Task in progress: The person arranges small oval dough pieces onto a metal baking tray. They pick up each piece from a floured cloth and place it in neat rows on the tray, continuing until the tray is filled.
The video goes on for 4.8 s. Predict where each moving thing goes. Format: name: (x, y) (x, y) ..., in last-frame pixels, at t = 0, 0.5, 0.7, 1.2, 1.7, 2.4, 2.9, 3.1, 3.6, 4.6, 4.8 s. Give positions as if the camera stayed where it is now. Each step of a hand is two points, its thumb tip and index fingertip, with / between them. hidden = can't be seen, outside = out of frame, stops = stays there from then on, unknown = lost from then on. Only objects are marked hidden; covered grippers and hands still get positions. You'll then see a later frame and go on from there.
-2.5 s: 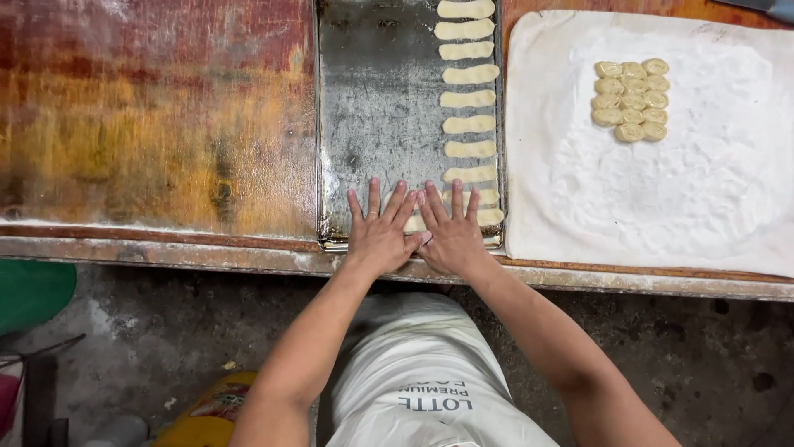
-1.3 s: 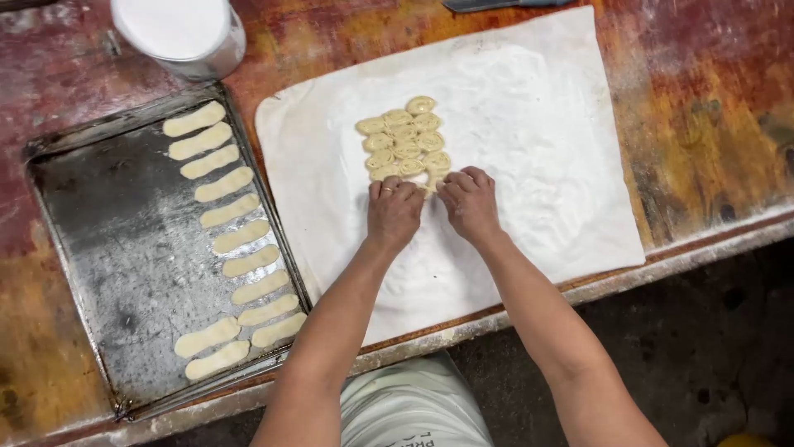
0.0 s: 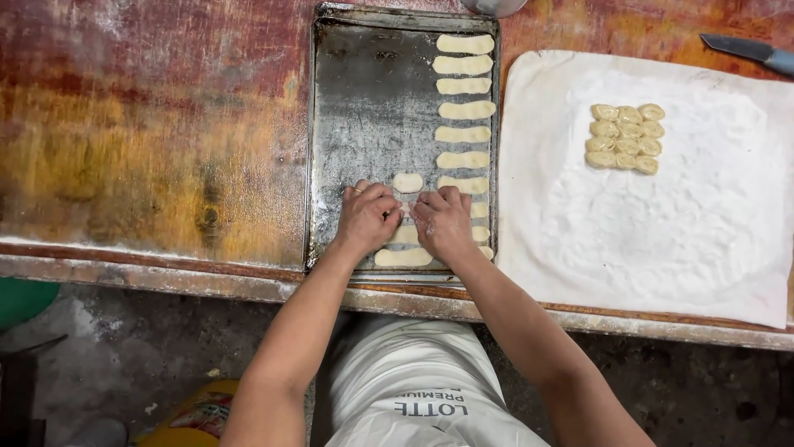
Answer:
oval dough piece: (600, 159) (600, 159) (600, 159) (600, 159) (600, 159) (600, 159) (600, 159) (600, 159) (592, 185) (512, 168) (476, 162)
oval dough piece: (646, 165) (646, 165) (646, 165) (646, 165) (646, 165) (646, 165) (646, 165) (644, 164) (651, 185) (527, 171) (554, 149)
left hand: (399, 212)/(394, 214) (416, 246)/(402, 207) (411, 241)/(397, 204) (405, 200)/(406, 181) (402, 195)/(397, 195) (413, 216)/(397, 183) (490, 191)/(484, 166) (589, 184)/(595, 169) (588, 190)/(585, 190) (505, 176)/(509, 165) (473, 172)/(473, 158)
right hand: (415, 217)/(418, 215) (395, 244)/(410, 207) (399, 248)/(414, 207) (410, 199)/(412, 179) (418, 198)/(418, 199) (401, 220)/(411, 186) (507, 192)/(519, 160) (628, 179)/(634, 168) (640, 191)/(639, 190) (524, 177)/(528, 168) (546, 163)/(552, 153)

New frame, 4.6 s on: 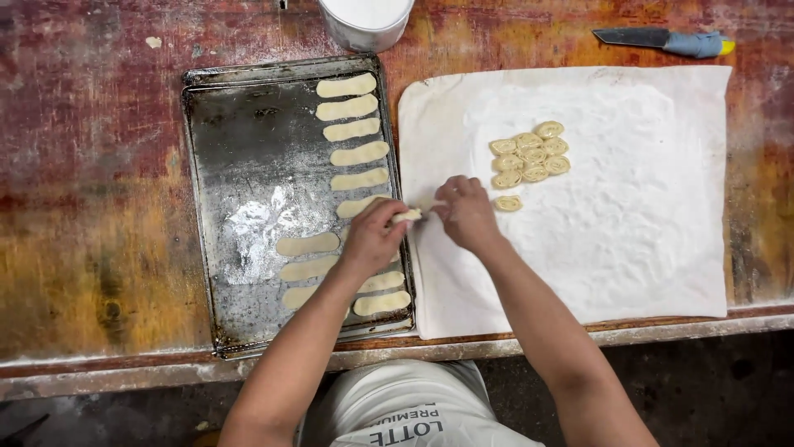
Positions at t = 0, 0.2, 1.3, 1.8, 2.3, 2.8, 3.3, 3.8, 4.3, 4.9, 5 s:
oval dough piece: (407, 215) (369, 215) (312, 225) (305, 223) stops
oval dough piece: (437, 205) (457, 180) (297, 200) (297, 200) (311, 200) (298, 197) (309, 201) hidden hidden (305, 197) (305, 197)
oval dough piece: (507, 204) (507, 204) (507, 204) (507, 204) (507, 204) (507, 204) (507, 204) (505, 197) (480, 202) (307, 180) (306, 181)
oval dough piece: (535, 173) (535, 173) (535, 173) (535, 173) (535, 173) (535, 173) (535, 173) (528, 175) (544, 175) (296, 153) (296, 154)
left hand: (404, 223)/(406, 210) (370, 224)/(367, 210) (306, 229)/(306, 226) (318, 260)/(303, 223) (307, 209)/(306, 195) (315, 222)/(301, 186) (313, 224)/(294, 186) (506, 212)/(504, 206) (477, 209)/(477, 203) (303, 184)/(304, 176) (302, 188)/(303, 175)
right hand: (438, 209)/(440, 199) (456, 192)/(460, 182) (325, 229)/(325, 224) (305, 262)/(313, 222) (313, 209)/(319, 196) (311, 231)/(299, 191) (319, 243)/(320, 191) (517, 186)/(519, 182) (539, 180)/(539, 175) (306, 148)/(302, 137) (314, 152)/(311, 138)

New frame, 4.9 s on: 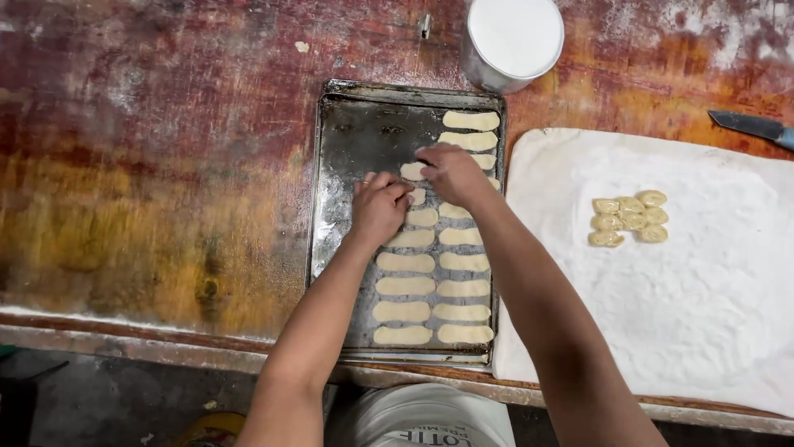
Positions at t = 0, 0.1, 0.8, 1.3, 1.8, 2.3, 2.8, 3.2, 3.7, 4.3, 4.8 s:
oval dough piece: (605, 238) (605, 238) (605, 238) (605, 238) (605, 238) (605, 238) (605, 238) (605, 238) (608, 239) (486, 204) (404, 148)
oval dough piece: (654, 233) (654, 233) (654, 233) (654, 233) (654, 233) (654, 233) (654, 233) (654, 233) (648, 238) (573, 211) (411, 121)
left hand: (408, 199)/(410, 191) (406, 202)/(409, 190) (401, 196)/(406, 174) (421, 223)/(404, 188) (412, 184)/(414, 162) (410, 182)/(406, 148) (423, 202)/(407, 167) (456, 202)/(450, 170) (608, 256)/(601, 239) (489, 209)/(480, 197) (398, 162)/(402, 139)
right hand: (422, 166)/(418, 155) (430, 172)/(427, 158) (411, 211)/(423, 184) (409, 225)/(420, 190) (413, 180)/(421, 168) (408, 195)/(422, 162) (411, 209)/(422, 172) (490, 225)/(507, 190) (630, 244)/(634, 241) (572, 216)/(569, 208) (428, 122)/(433, 109)

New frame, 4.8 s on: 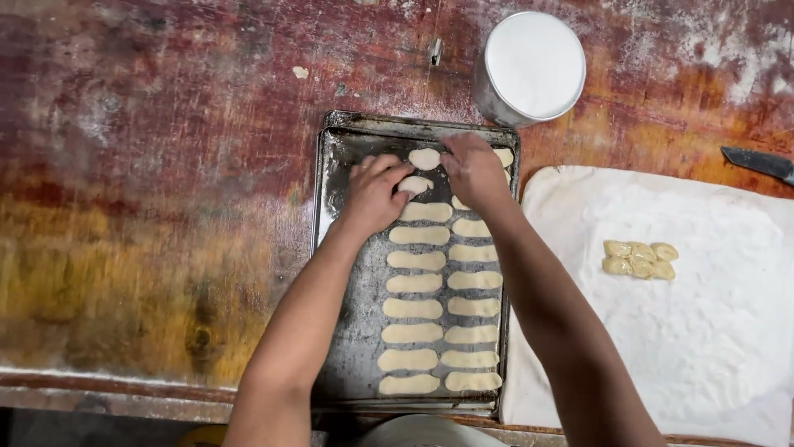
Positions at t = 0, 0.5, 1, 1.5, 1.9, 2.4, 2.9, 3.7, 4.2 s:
left hand: (407, 196)/(411, 172) (408, 196)/(414, 182) (413, 196)/(418, 184) (416, 194)/(417, 185) (410, 188)/(414, 174) (438, 219)/(419, 181) (411, 182)/(408, 147) (420, 167)/(414, 129) (434, 187)/(415, 150)
right hand: (440, 156)/(444, 140) (435, 188)/(430, 176) (436, 201)/(439, 182) (428, 195)/(433, 189) (431, 197)/(432, 183) (422, 224)/(428, 182) (433, 175)/(444, 143) (418, 181)/(433, 148) (424, 191)/(431, 155)

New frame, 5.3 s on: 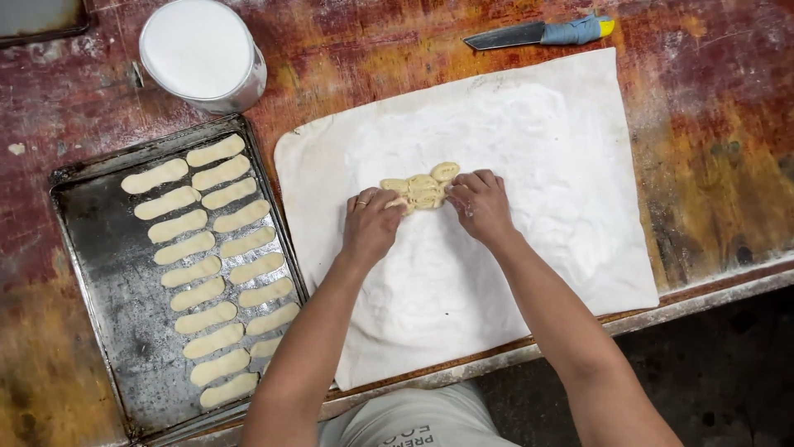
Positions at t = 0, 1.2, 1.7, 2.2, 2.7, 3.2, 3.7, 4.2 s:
oval dough piece: (397, 202) (119, 409) (153, 416) (153, 414) (164, 404) (144, 433) (144, 425) (148, 420)
oval dough piece: (452, 191) (175, 356) (126, 397) (126, 397) (126, 397) (126, 397) (126, 397) (156, 372)
left hand: (401, 217)/(402, 211) (149, 392)/(140, 382) (171, 412)/(164, 397) (168, 406)/(170, 403) (170, 404)/(170, 398) (168, 446)/(156, 404) (170, 445)/(163, 397) (160, 376)/(152, 366)
right hand: (449, 198)/(451, 195) (203, 344)/(195, 327) (188, 405)/(182, 388) (175, 408)/(186, 400) (188, 397)/(192, 392) outside/(153, 405) outside/(154, 409) (171, 374)/(176, 352)

